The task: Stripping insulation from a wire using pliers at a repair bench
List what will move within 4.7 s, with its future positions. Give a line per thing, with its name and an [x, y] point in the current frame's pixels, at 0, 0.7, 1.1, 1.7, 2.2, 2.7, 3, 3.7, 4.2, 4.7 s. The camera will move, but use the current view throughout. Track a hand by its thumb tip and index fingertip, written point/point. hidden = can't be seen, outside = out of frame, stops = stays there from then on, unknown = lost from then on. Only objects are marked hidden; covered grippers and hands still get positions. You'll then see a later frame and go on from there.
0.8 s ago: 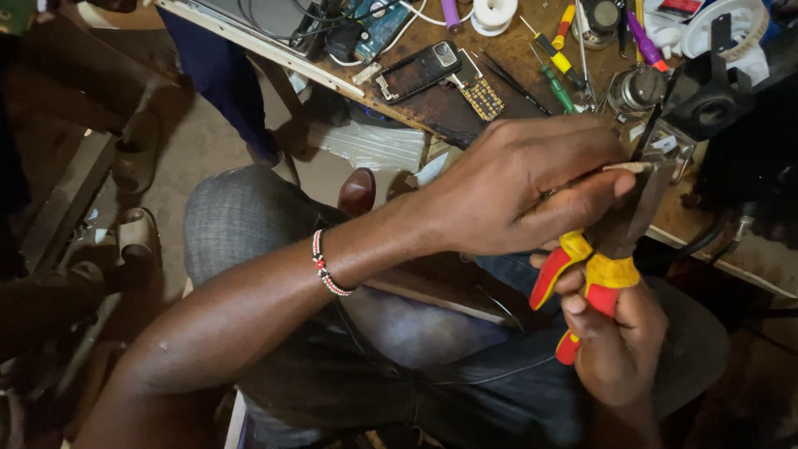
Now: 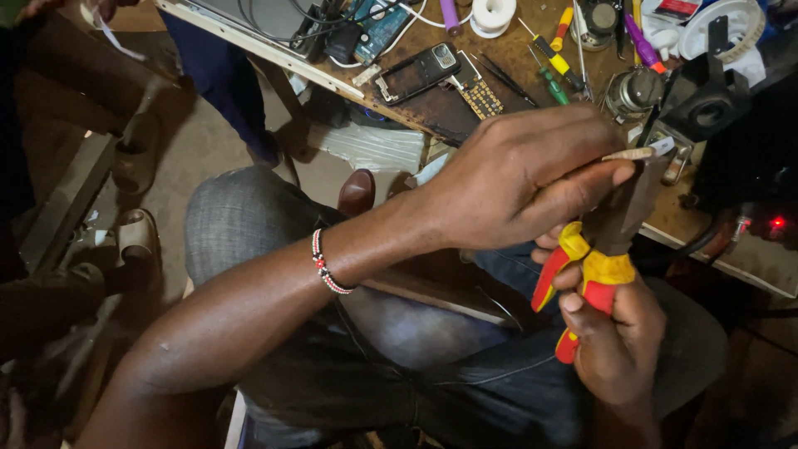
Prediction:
red and yellow pliers: [598, 244] [597, 243] [602, 247] [604, 249] [596, 251] [579, 256] [579, 254] [602, 249] [592, 247] [591, 243]
short pale wire: [628, 155] [624, 161] [626, 166] [634, 167] [626, 168] [602, 172] [601, 173] [607, 164] [625, 166] [615, 162]
left hand: [617, 175]/[615, 166] [605, 172]/[600, 155] [606, 176]/[604, 155] [618, 177]/[594, 185] [610, 178]/[597, 185] [589, 178]/[572, 196] [589, 177]/[567, 200] [593, 153]/[564, 199] [608, 157]/[583, 213] [603, 154]/[557, 200]
right hand: [567, 301]/[556, 281] [572, 310]/[555, 290] [571, 297]/[561, 289] [563, 283]/[556, 277] [563, 292]/[544, 272] [550, 301]/[529, 300] [552, 305]/[535, 297] [572, 301]/[567, 307] [557, 289]/[548, 271] [555, 281]/[545, 274]

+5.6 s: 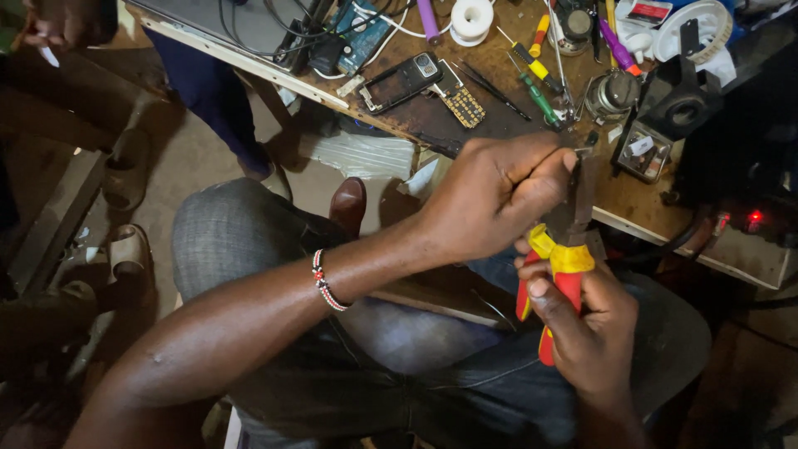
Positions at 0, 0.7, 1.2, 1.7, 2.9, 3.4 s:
short pale wire: [580, 151] [580, 151] [579, 151] [575, 170] stops
left hand: [566, 164]/[530, 196] [567, 165]/[525, 197] [568, 161]/[529, 196] [562, 164]/[524, 202] [554, 173]/[518, 197] [552, 176]/[530, 200]

